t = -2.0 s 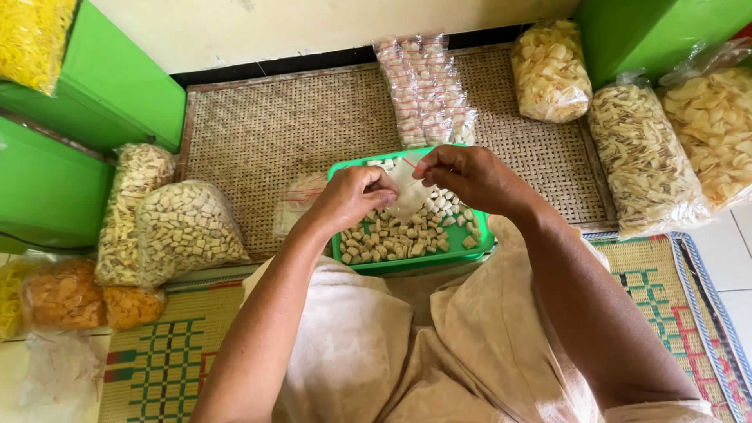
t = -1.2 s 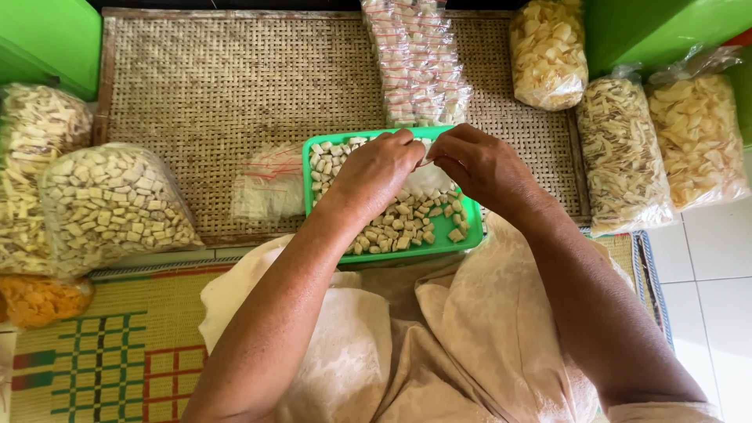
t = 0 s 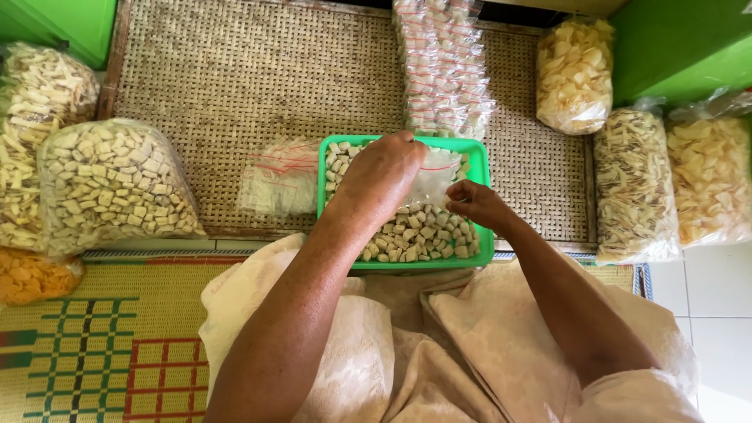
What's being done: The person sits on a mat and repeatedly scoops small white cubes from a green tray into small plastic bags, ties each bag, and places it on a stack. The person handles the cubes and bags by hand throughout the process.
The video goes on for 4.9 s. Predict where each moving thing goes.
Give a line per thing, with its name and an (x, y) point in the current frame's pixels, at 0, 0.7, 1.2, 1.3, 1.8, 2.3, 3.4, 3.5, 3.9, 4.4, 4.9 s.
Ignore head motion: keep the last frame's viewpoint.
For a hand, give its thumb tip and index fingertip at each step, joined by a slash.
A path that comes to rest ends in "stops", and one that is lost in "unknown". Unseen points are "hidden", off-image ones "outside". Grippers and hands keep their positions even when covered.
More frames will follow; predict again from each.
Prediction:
small clear zip bag with red seal line: (432, 180) (446, 196) (446, 198) (446, 195) (457, 191) (455, 193) (429, 175) stops
small white cube: hidden (456, 177) (445, 192) (442, 195) hidden hidden hidden hidden hidden hidden hidden
left hand: (396, 170)/(411, 177) (414, 181)/(425, 194) (416, 183)/(422, 191) (420, 180)/(425, 187) (434, 180)/(436, 185) (432, 180)/(432, 185) (391, 172)/(407, 166) stops
right hand: (449, 208)/(449, 193) (461, 181)/(463, 169) (471, 185)/(470, 159) (462, 203)/(466, 173) (440, 208)/(436, 194) (452, 213)/(453, 195) (431, 221)/(433, 214) (431, 226)/(434, 221) (439, 232)/(439, 226) stops

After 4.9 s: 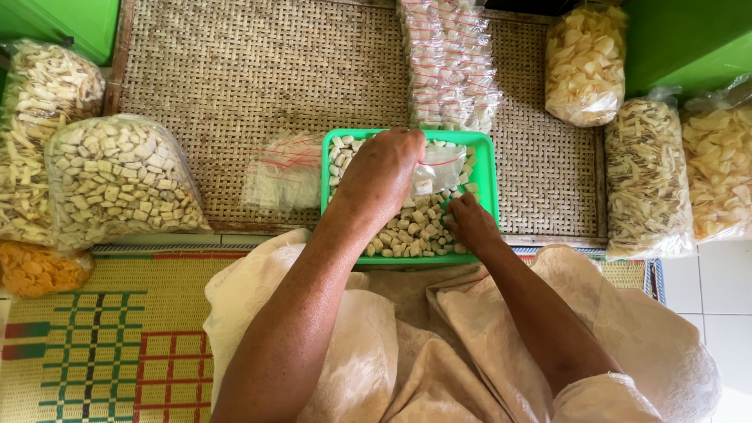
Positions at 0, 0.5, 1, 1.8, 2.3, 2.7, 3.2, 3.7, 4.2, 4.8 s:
small clear zip bag with red seal line: (438, 168) (439, 172) (443, 183) (438, 196) (441, 200) (442, 195) (441, 194) (439, 177) stops
left hand: (401, 167)/(417, 162) (403, 169)/(417, 169) (405, 174)/(419, 179) (413, 178)/(431, 176) (426, 184)/(435, 192) (422, 180)/(433, 184) (422, 181)/(432, 206) (404, 163)/(420, 176) (400, 163)/(415, 167) (401, 166)/(414, 169)
right hand: (449, 224)/(450, 213) (451, 224)/(450, 216) (482, 160)/(492, 143) (469, 183)/(448, 179) (457, 204)/(437, 179) (456, 200)/(437, 181) (451, 204)/(444, 198) (495, 142)/(472, 124) (458, 226)/(449, 220) (449, 220)/(449, 215)

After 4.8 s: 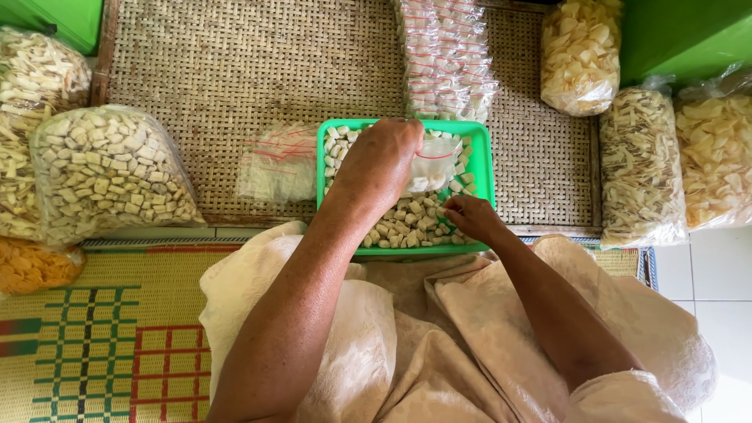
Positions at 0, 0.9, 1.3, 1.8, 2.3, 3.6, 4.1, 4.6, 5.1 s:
small clear zip bag with red seal line: (434, 163) (434, 167) (435, 164) (441, 170) (441, 174) (438, 171) (443, 172) stops
left hand: (396, 158)/(409, 160) (400, 158)/(410, 164) (406, 156)/(415, 162) (402, 159)/(415, 170) (415, 159)/(428, 168) (412, 162)/(416, 169) (408, 166)/(419, 169) stops
right hand: (444, 213)/(445, 208) (449, 236)/(448, 235) (450, 244)/(444, 239) (489, 146)/(491, 125) (452, 155)/(447, 146) (460, 174)/(461, 157) (464, 241)/(466, 235) (451, 242)/(448, 231) (442, 248)/(443, 235)

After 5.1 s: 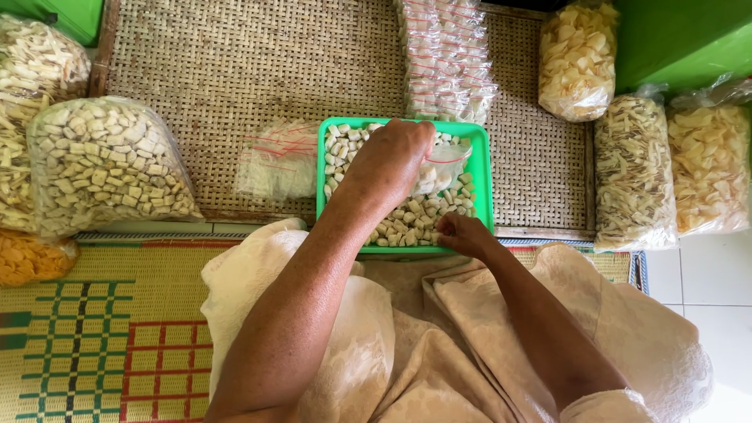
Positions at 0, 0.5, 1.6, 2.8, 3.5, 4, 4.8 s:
right hand: (438, 244)/(439, 231) (442, 221)/(443, 212) (454, 159)/(450, 154) (450, 179)/(444, 167) (458, 205)/(456, 199) (432, 214)/(430, 209) (411, 211)/(408, 199)

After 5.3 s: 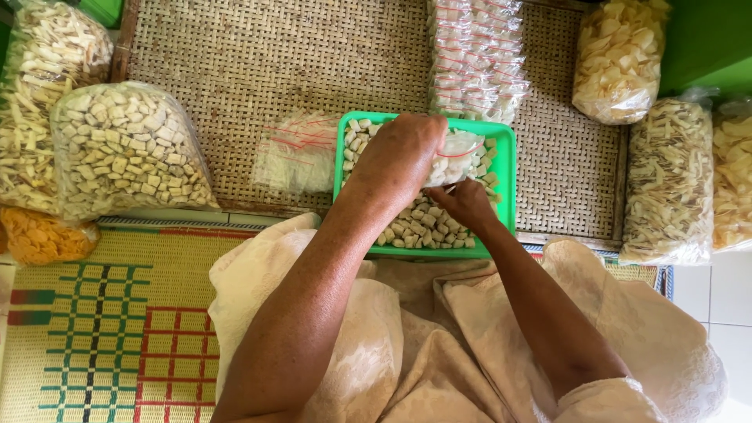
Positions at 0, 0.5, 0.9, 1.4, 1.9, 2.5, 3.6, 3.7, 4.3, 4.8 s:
small clear zip bag with red seal line: (452, 159) (462, 168) (458, 187) (455, 186) (459, 189) (473, 178) (478, 173) (478, 172) (478, 166) (470, 158)
small white cube: hidden (510, 127) (469, 169) hidden hidden hidden hidden hidden hidden hidden
left hand: (433, 157)/(441, 150) (429, 156)/(440, 165) (434, 167)/(447, 176) (434, 168)/(446, 175) (439, 172)/(446, 176) (457, 168)/(457, 172) (457, 164)/(466, 162) (456, 162)/(467, 162) (459, 159)/(467, 159) (452, 150)/(457, 151)
right hand: (430, 190)/(442, 199) (512, 138)/(517, 106) (479, 168)/(476, 165) (469, 167)/(472, 164) (467, 167)/(476, 163) (473, 192)/(476, 145) (477, 172)/(476, 143) (474, 171)/(474, 144) (472, 160)/(479, 135) (468, 166)/(467, 127)

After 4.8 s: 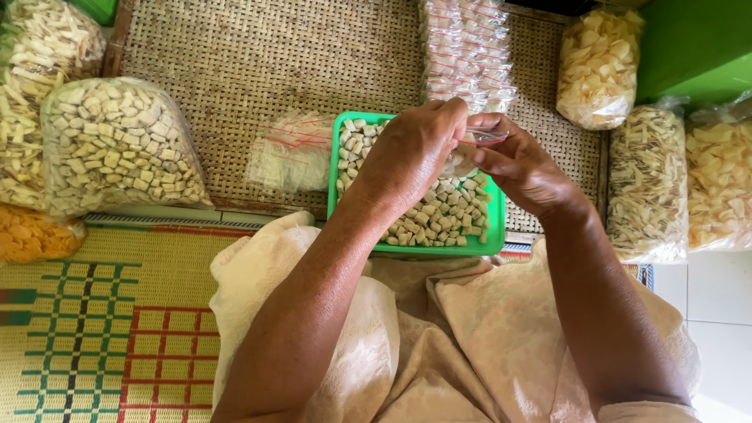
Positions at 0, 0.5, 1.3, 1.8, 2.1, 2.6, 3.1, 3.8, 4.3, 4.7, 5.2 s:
small clear zip bag with red seal line: (468, 150) (467, 140) (472, 135) (472, 139) (481, 147) (490, 169) (487, 177) (494, 181) (494, 181) (494, 177) (490, 175)
small white cube: hidden hidden hidden (438, 197) (529, 105) hidden hidden hidden hidden hidden hidden
left hand: (450, 143)/(456, 143) (445, 139)/(446, 131) (449, 133)/(453, 124) (453, 135)/(452, 126) (463, 141)/(464, 134) (476, 164)/(482, 155) (478, 165)/(484, 156) (485, 174)/(513, 111) (479, 171)/(509, 121) (491, 179)/(523, 123) (494, 165)/(502, 141)
right hand: (465, 159)/(463, 122) (439, 207)/(434, 198) (436, 207)/(429, 198) (439, 199)/(444, 192) (530, 114)/(539, 94) (516, 156)/(515, 150) (503, 175)/(500, 158) (507, 164)/(503, 150) (513, 160)/(498, 163) (508, 167)/(503, 159) (520, 157)/(518, 155)

